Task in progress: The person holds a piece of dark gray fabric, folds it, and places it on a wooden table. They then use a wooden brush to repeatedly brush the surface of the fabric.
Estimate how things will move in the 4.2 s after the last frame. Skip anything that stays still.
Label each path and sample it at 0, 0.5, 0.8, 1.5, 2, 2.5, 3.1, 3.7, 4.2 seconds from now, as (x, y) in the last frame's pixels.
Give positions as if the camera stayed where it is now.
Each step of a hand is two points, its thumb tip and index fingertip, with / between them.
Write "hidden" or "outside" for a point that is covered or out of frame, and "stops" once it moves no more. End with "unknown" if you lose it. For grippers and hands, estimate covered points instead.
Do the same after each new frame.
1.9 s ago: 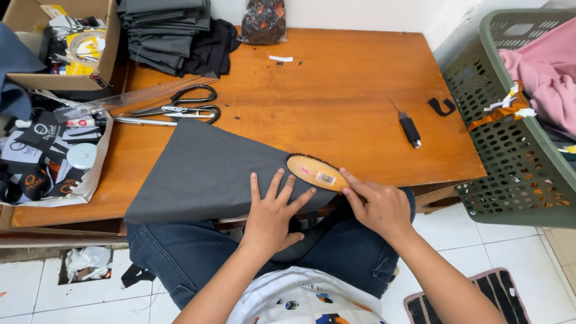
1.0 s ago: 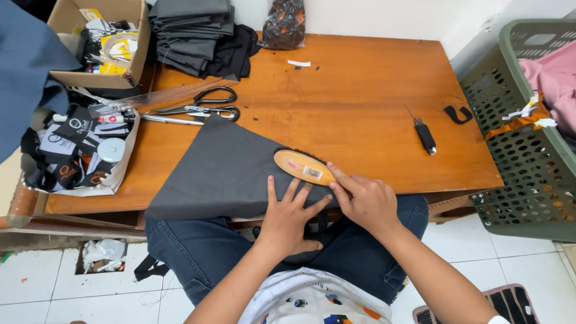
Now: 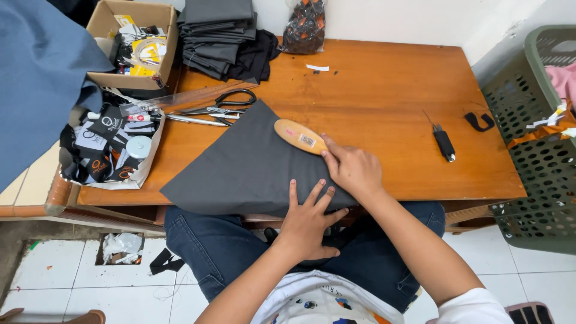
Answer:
dark gray fabric piece: (256, 168) (259, 172) (260, 172) (264, 171) (262, 168) (266, 169) stops
wooden brush: (301, 137) (316, 116) (292, 129) (311, 108) (360, 169) (390, 174) (426, 162) (372, 166) (388, 172)
left hand: (338, 254)/(345, 213) (349, 264)/(359, 217) (350, 259)/(360, 216) (348, 258)/(353, 213) (344, 238)/(350, 197) (347, 239)/(352, 194) (340, 230)/(348, 179) (339, 234)/(346, 178) (337, 234)/(343, 179)
right hand: (326, 156)/(323, 141) (336, 135)/(336, 118) (315, 145)/(313, 127) (331, 125)/(332, 113) (385, 189)/(385, 176) (413, 198)/(415, 187) (443, 186)/(444, 178) (395, 185)/(395, 172) (410, 195)/(411, 182)

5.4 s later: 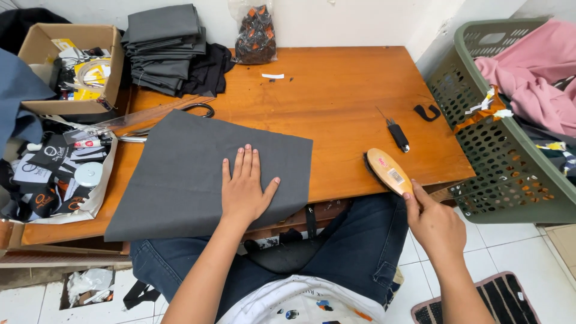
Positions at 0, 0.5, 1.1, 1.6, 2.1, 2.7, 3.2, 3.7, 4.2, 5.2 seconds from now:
dark gray fabric piece: (209, 176) (219, 173) (217, 175) (216, 176) (214, 175) (217, 172) (219, 170) (221, 156) (254, 171) (244, 182)
wooden brush: (390, 173) (319, 131) (349, 155) (299, 150) (331, 131) (363, 149) (338, 164) (333, 184) (378, 169) (352, 140)
right hand: (406, 197)/(413, 185) (333, 164)/(332, 141) (365, 190)/(362, 168) (319, 181)/(312, 163) (338, 170)/(338, 144) (369, 184)/(371, 160) (349, 204)/(349, 177) (352, 226)/(353, 196) (393, 211)/(394, 183) (370, 173)/(366, 158)

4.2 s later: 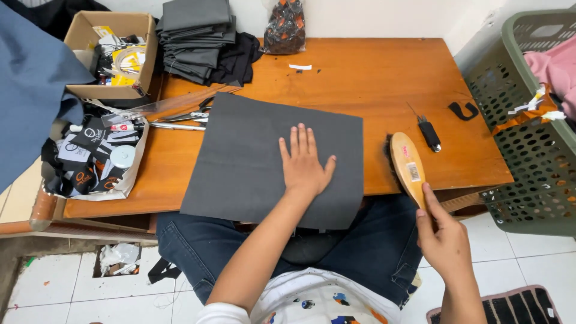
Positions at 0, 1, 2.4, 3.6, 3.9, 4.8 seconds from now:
dark gray fabric piece: (277, 162) (268, 172) (264, 174) stops
wooden brush: (408, 167) (382, 135) (303, 117) (351, 157) (371, 137) (357, 146)
left hand: (334, 156)/(308, 128) (327, 230)/(328, 199) (325, 232)/(327, 204) (323, 221)/(323, 178) (321, 231)/(326, 178) (319, 235)/(326, 179)
right hand: (421, 212)/(424, 183) (399, 171)/(395, 155) (329, 144)/(320, 132) (383, 174)/(377, 164) (398, 160)/(395, 149) (387, 168)/(382, 155)

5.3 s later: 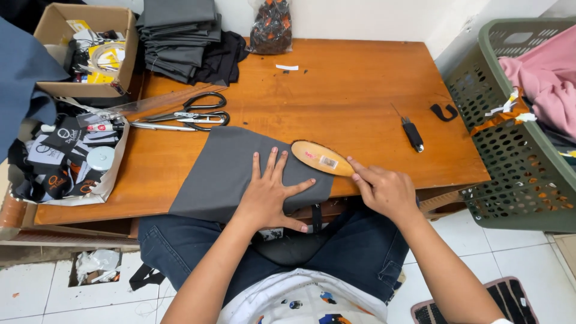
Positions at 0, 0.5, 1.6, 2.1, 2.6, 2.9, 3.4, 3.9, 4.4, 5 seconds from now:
wooden brush: (323, 159) (330, 139) (321, 145) (343, 134) (327, 131) (315, 141) (307, 121) (290, 118) (284, 112) (293, 100)
left hand: (307, 236)/(314, 181) (309, 235)/(313, 182) (306, 235)/(315, 190) (306, 240)/(314, 196) (307, 245)/(318, 199) (307, 242)/(317, 192) (308, 234)/(312, 192) (308, 226)/(314, 188) (279, 181)/(251, 152) (284, 188)/(253, 160)
right hand: (356, 176)/(349, 165) (357, 162)/(355, 150) (347, 168)/(345, 155) (366, 159)/(364, 145) (350, 156)/(349, 142) (340, 165)/(337, 149) (328, 144)/(328, 129) (314, 143)/(312, 126) (307, 136)/(306, 120) (315, 127)/(315, 111)

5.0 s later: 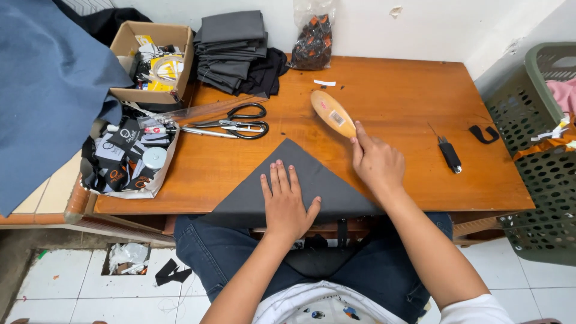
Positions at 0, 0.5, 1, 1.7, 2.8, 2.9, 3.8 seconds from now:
wooden brush: (334, 114) (305, 135) (322, 154) (385, 155) (390, 183) (371, 188) (383, 163)
left hand: (319, 199)/(291, 169) (320, 199)/(291, 171) (318, 188)/(287, 159) (327, 187)/(287, 153) (334, 196)/(289, 151) (334, 201)/(293, 154) (327, 229)/(292, 175)
right hand: (354, 142)/(355, 125) (331, 158)/(328, 144) (348, 176)/(346, 162) (405, 183)/(407, 167) (414, 213)/(414, 197) (399, 214)/(398, 200) (408, 191)/(389, 194)

